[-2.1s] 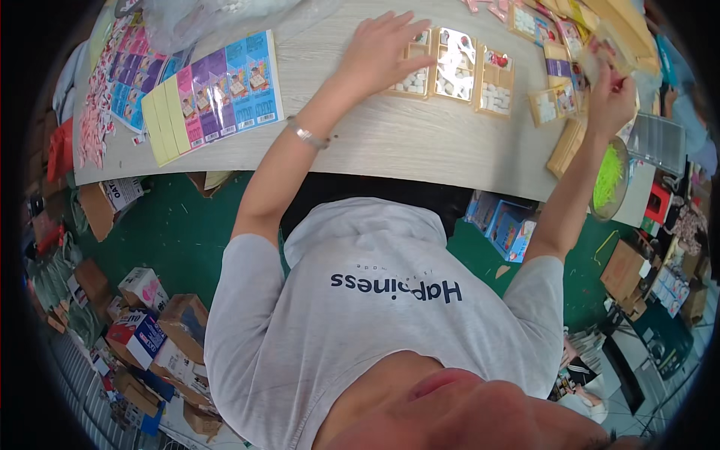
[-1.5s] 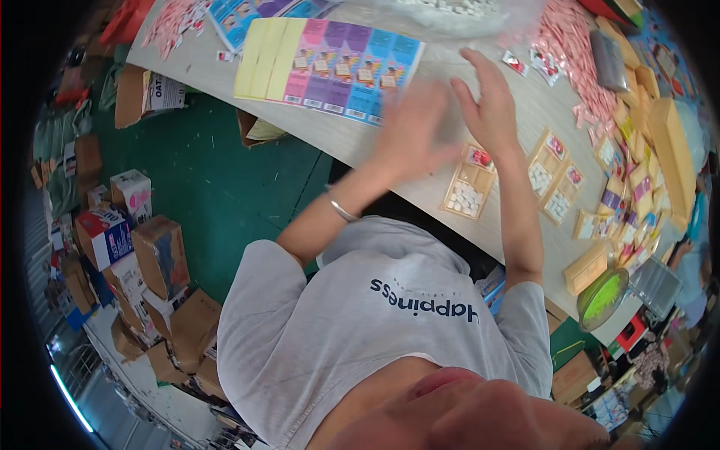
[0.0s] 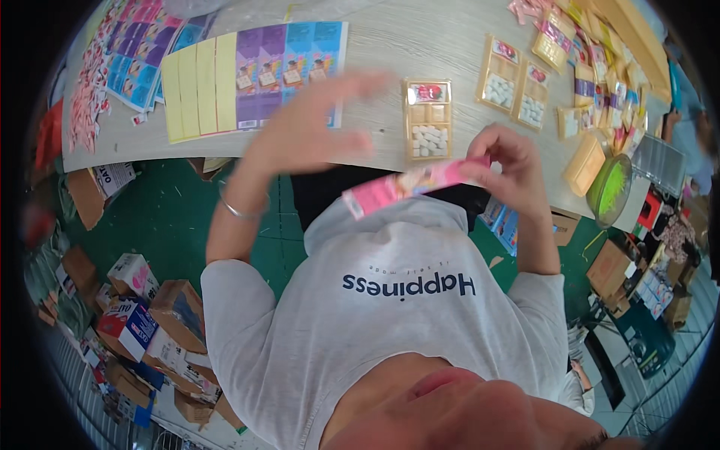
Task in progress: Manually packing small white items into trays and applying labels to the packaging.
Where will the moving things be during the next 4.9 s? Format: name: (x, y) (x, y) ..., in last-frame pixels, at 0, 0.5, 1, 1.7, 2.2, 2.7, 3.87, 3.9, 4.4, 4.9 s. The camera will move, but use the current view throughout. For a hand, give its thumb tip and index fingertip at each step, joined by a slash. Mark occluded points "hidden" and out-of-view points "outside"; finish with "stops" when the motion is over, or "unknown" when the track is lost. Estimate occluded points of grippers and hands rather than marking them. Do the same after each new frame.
filled beige tray (pink label): (429, 119) (429, 119) (423, 127) (396, 171) (449, 154) (434, 191) (551, 41) stops
pink label strip: (414, 183) (428, 117) (423, 119) (396, 164) (439, 154) (413, 206) (553, 33) stops
yellow label backing sheet: (253, 79) (253, 79) (253, 79) (253, 79) (253, 79) (253, 79) (253, 79) (253, 79) (265, 82) (267, 76)
left hand: (374, 129)/(386, 87) (413, 115)/(394, 117) (410, 125)/(384, 119) (389, 178)/(388, 172) (427, 167)/(430, 146) (456, 183)/(462, 127) (415, 107)/(390, 62) (387, 87)/(357, 53) (241, 34)/(240, 32) (242, 27)/(241, 28)
right hand: (456, 176)/(469, 172) (454, 110)/(465, 111) (444, 121)/(464, 121) (428, 160)/(439, 150) (482, 172)/(473, 153) (460, 212)/(451, 192) (348, 28)/(339, 12) (323, 32)/(316, 19) (257, 42)/(243, 29) (265, 33)/(246, 23)

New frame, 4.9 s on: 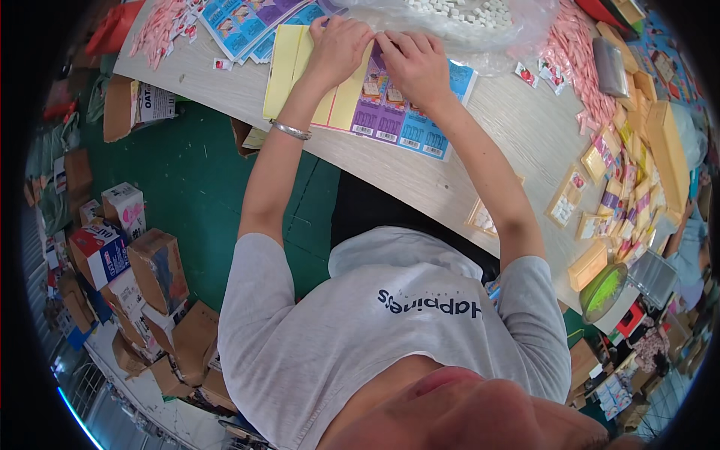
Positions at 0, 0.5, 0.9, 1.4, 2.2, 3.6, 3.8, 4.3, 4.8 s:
filled beige tray (purple label): (484, 216) (484, 216) (484, 216) (484, 216) (448, 225) (501, 271) (513, 270) (638, 223) hidden
filled beige tray (purple label): (568, 196) (568, 196) (568, 196) (568, 196) (568, 196) (568, 196) (568, 196) (562, 193) (500, 205)
purple label strip: (370, 90) (385, 227) (509, 219) (502, 198) (449, 219) (497, 266) (509, 270) (640, 224) hidden
yellow label backing sheet: (366, 90) (354, 66) (379, 88) stops
left hand: (370, 36)/(367, 34) (349, 21)/(348, 17) (495, 213)/(488, 213) (490, 190)/(475, 178) (431, 220)/(427, 217) (470, 280)/(492, 261) (497, 267)/(509, 260) (558, 223)/(584, 191) (481, 178)/(482, 134)
right hand: (389, 53)/(380, 35) (425, 274)/(427, 267) (523, 220)/(533, 221) (516, 200)/(524, 207) (467, 219)/(486, 220) (494, 269)/(506, 268) (500, 270)/(510, 267) (632, 212)/(647, 212) (455, 80)/(450, 66)

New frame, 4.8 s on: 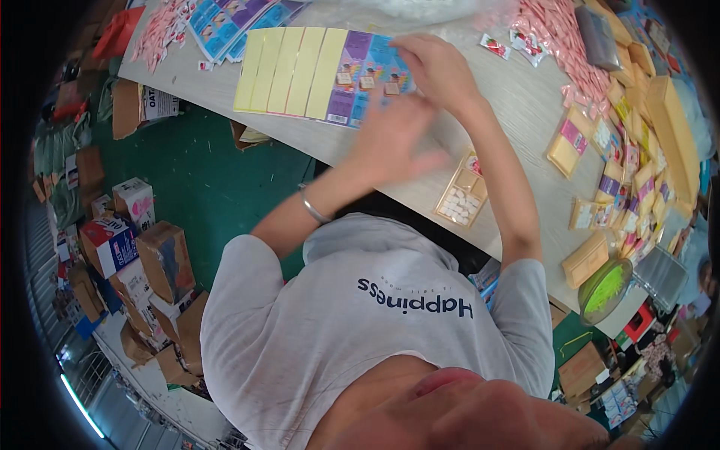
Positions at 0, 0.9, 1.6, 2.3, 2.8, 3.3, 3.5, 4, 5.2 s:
filled beige tray (pink label): (570, 142) (570, 142) (570, 142) (570, 142) (570, 142) (570, 142) (570, 142) (570, 142) (551, 142)
filled beige tray (purple label): (465, 189) (465, 189) (465, 189) (448, 200) (421, 212) (460, 232) (464, 224) (452, 267) hidden
pink label strip: (574, 136) (574, 136) (574, 136) (574, 136) (574, 136) (574, 136) (574, 136) (574, 136) (560, 143)
purple label strip: (348, 77) (360, 180) (473, 194) (451, 193) (423, 204) (452, 220) (457, 215) (445, 257) hidden
yellow label backing sheet: (331, 75) (331, 61) (339, 77) stops
left hand: (439, 155)/(436, 108) (344, 17)/(336, 8) (465, 186)/(455, 188) (440, 190)/(420, 176) (414, 215)/(412, 209) (442, 226)/(453, 212) (445, 228)/(446, 216) (413, 240)/(413, 164) (545, 185)/(569, 145)
right hand: (400, 57)/(395, 44) (390, 221)/(391, 212) (499, 201)/(508, 202) (471, 199)/(489, 204) (447, 207)/(467, 206) (480, 228)/(481, 208) (469, 236)/(470, 214) (451, 275)/(461, 261) (587, 162)/(607, 147)

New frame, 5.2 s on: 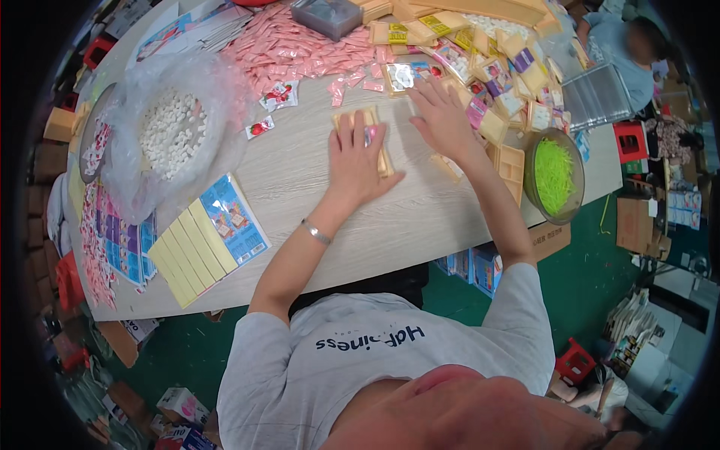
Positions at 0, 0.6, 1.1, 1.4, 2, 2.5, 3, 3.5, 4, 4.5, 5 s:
filled beige tray (pink label): (364, 142) (323, 180) (346, 155) (344, 160) (339, 202) hidden hidden hidden hidden hidden hidden
pink label strip: (369, 135) (328, 174) (350, 151) (350, 155) (339, 198) hidden hidden hidden hidden hidden hidden
filled beige tray (yellow label): (450, 165) (450, 165) (450, 165) (450, 165) (450, 165) (469, 156) (474, 132) hidden hidden hidden hidden
filled beige tray with pink band: hidden hidden hidden hidden hidden hidden hidden (450, 87) (436, 97) (426, 117) (426, 117)
stack of empty beige trays: (509, 172) (509, 172) (505, 172) (503, 179) (503, 179) (503, 179) (492, 187) (475, 172) stops
empty beige tray: hidden hidden hidden hidden hidden hidden hidden hidden (515, 156) (358, 177) (353, 189)
left hand: (399, 174)/(383, 125) (357, 208)/(342, 162) (372, 174)/(344, 132) (376, 183)/(332, 141) (362, 209)/(342, 156) (477, 179)/(453, 133) (480, 163)/(456, 127) (501, 106)/(487, 89) (434, 141)/(435, 106) (358, 161)/(361, 158) (351, 175)/(350, 166)
right hand: (415, 116)/(415, 86) (400, 72)/(407, 60) (477, 184)/(485, 185) (427, 175)/(428, 158) (366, 182)/(373, 150) (535, 80)/(549, 69) (475, 208)/(487, 209) (472, 191)/(474, 197) (501, 181)/(502, 189) (427, 176)/(438, 167) (549, 67)/(550, 66)

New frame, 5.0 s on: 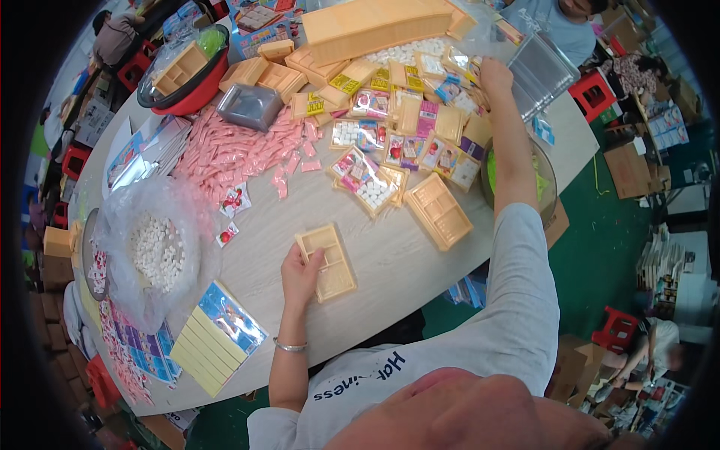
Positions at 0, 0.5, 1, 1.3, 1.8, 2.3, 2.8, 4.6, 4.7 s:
empty beige tray: (326, 262) (333, 252) (368, 204) (315, 261) (314, 297) (277, 284) (257, 263) (246, 286) (246, 286)
empty beige tray: hidden hidden hidden hidden hidden (307, 230) (310, 233) (272, 261) (272, 261)
empty beige tray: hidden hidden hidden hidden hidden hidden hidden (408, 203) (383, 210)
left hand: (320, 251)/(318, 242) (326, 238)/(327, 229) (361, 187)/(361, 183) (304, 250)/(307, 245) (299, 295)/(275, 284) (296, 288)/(271, 266) (302, 256)/(270, 233) (325, 255)/(302, 225) (324, 257)/(301, 228)
right hand: (484, 64)/(486, 63) (515, 59)/(516, 59) (479, 121)/(480, 110) (451, 175)/(457, 153) (437, 213)/(441, 213) (301, 243)/(312, 238) (441, 219)/(448, 217) (418, 228)/(425, 232) (394, 234)/(403, 237)

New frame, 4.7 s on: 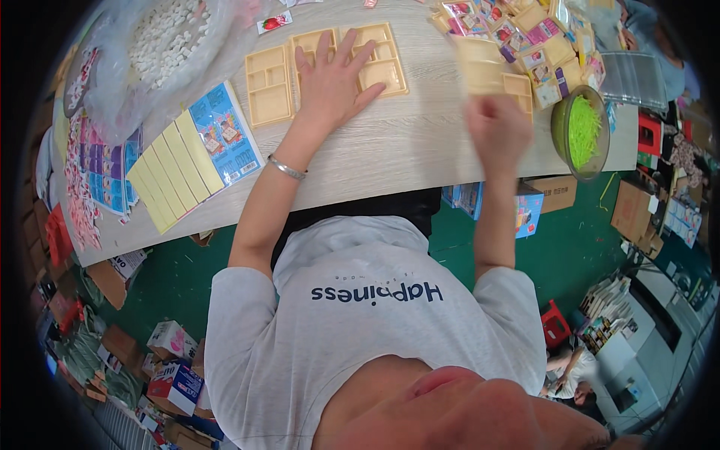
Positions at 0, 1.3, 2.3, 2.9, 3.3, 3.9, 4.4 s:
empty beige tray: (378, 61) (368, 64) (365, 81) stops
empty beige tray: (481, 70) (422, 68) hidden hidden hidden hidden hidden
left hand: (382, 85)/(374, 44) (341, 98)/(320, 56) (312, 177)/(294, 154) (311, 176)/(295, 157) (308, 179)/(292, 160) (313, 175)/(297, 156) (315, 172)/(302, 154)
right hand: (481, 96)/(486, 105) (388, 94)/(402, 52) (504, 207)/(535, 218) (512, 205)/(537, 215) (529, 226)/(520, 208) (353, 353)/(312, 341) (330, 314)/(297, 250)

